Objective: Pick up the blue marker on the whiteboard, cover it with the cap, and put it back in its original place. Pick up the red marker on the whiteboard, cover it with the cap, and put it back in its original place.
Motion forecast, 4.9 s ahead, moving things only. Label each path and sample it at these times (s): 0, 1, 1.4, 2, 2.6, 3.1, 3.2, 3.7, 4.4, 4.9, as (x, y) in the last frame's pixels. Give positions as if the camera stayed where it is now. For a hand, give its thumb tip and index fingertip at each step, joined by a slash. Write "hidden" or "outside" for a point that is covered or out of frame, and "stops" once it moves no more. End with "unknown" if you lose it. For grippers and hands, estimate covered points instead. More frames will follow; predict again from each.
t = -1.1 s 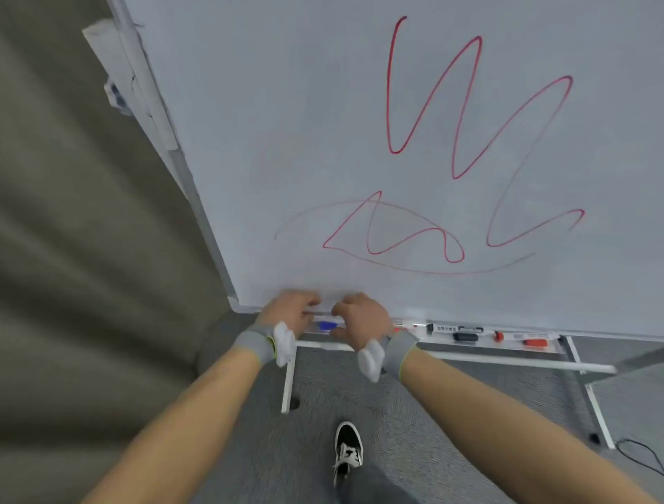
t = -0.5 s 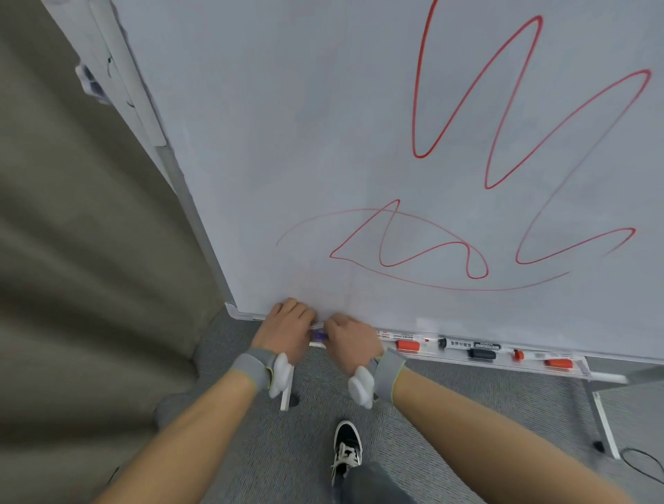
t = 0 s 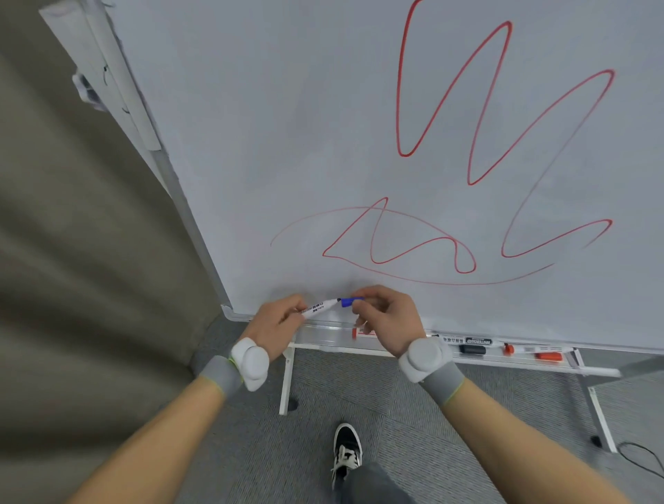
white marker with blue end: (316, 309) (329, 313) (319, 326) (306, 328) stops
blue marker cap: (350, 302) (357, 309) (341, 324) hidden hidden hidden hidden hidden hidden (343, 332)
white marker with red label: (364, 334) (364, 334) (364, 334) (377, 333) (395, 328) (392, 325) (392, 323) (407, 333) (388, 336) (365, 336)
red marker cap: (399, 342) (399, 342) (399, 342) (405, 347) (446, 325) (429, 322) (424, 322) (437, 333) (421, 340) hidden
left hand: (302, 314)/(306, 320) (322, 316)/(318, 321) (308, 331)/(307, 330) (363, 340)/(363, 330) (377, 329)/(373, 329) (375, 323)/(364, 338) (378, 321)/(367, 335) (403, 326)/(382, 338) (373, 340)/(374, 336) (431, 352)/(434, 337)
right hand: (358, 307)/(353, 300) (372, 310)/(372, 302) (397, 345)/(400, 335) (405, 355)/(409, 350) (441, 327)/(447, 330) (433, 320)/(424, 322) (427, 320)/(418, 321) (424, 333)/(419, 334) (476, 355)/(479, 347) (474, 361)/(476, 350)

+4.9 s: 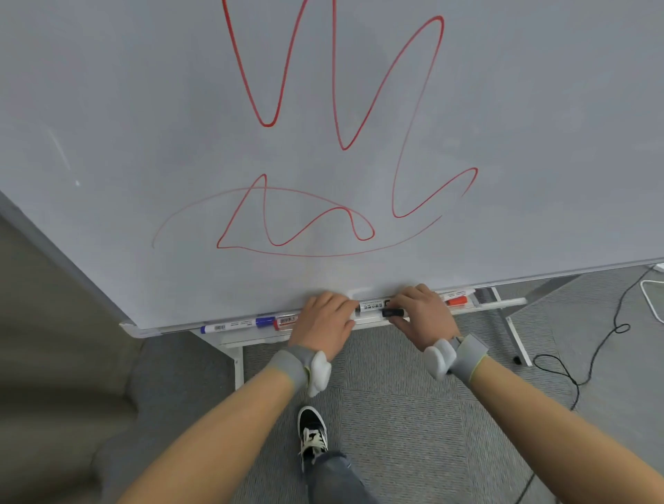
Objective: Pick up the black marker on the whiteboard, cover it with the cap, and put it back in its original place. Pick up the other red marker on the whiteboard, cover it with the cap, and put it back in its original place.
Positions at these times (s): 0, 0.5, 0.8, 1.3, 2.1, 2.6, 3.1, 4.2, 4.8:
white marker with black label: (368, 307) (397, 306) (410, 304) (422, 293) (434, 284) (403, 302) (389, 301) stops
black marker cap: (392, 313) (447, 312) (457, 298) (442, 283) (443, 274) (419, 299) hidden hidden hidden
white marker with red end: (456, 294) (456, 294) (456, 294) (456, 294) (456, 294) (456, 294) (456, 299) (490, 287) (470, 292)
red marker cap: (456, 301) (456, 301) (456, 301) (456, 301) (456, 301) (456, 302) (459, 306) (498, 285) (494, 289)
left hand: (351, 322)/(352, 307) (369, 313)/(368, 307) (365, 301)/(367, 307) (368, 295)/(372, 305) (405, 288)/(396, 295) (387, 314)/(380, 304) (441, 308)/(436, 304) (484, 281)/(466, 302) (460, 296)/(449, 301)
right hand: (392, 321)/(392, 310) (442, 319)/(446, 313) (457, 301)/(451, 295) (442, 284)/(432, 281) (481, 260)/(476, 258) (459, 304)/(463, 300) (465, 306)/(467, 302) (505, 284)/(502, 281) (489, 294)/(487, 288)

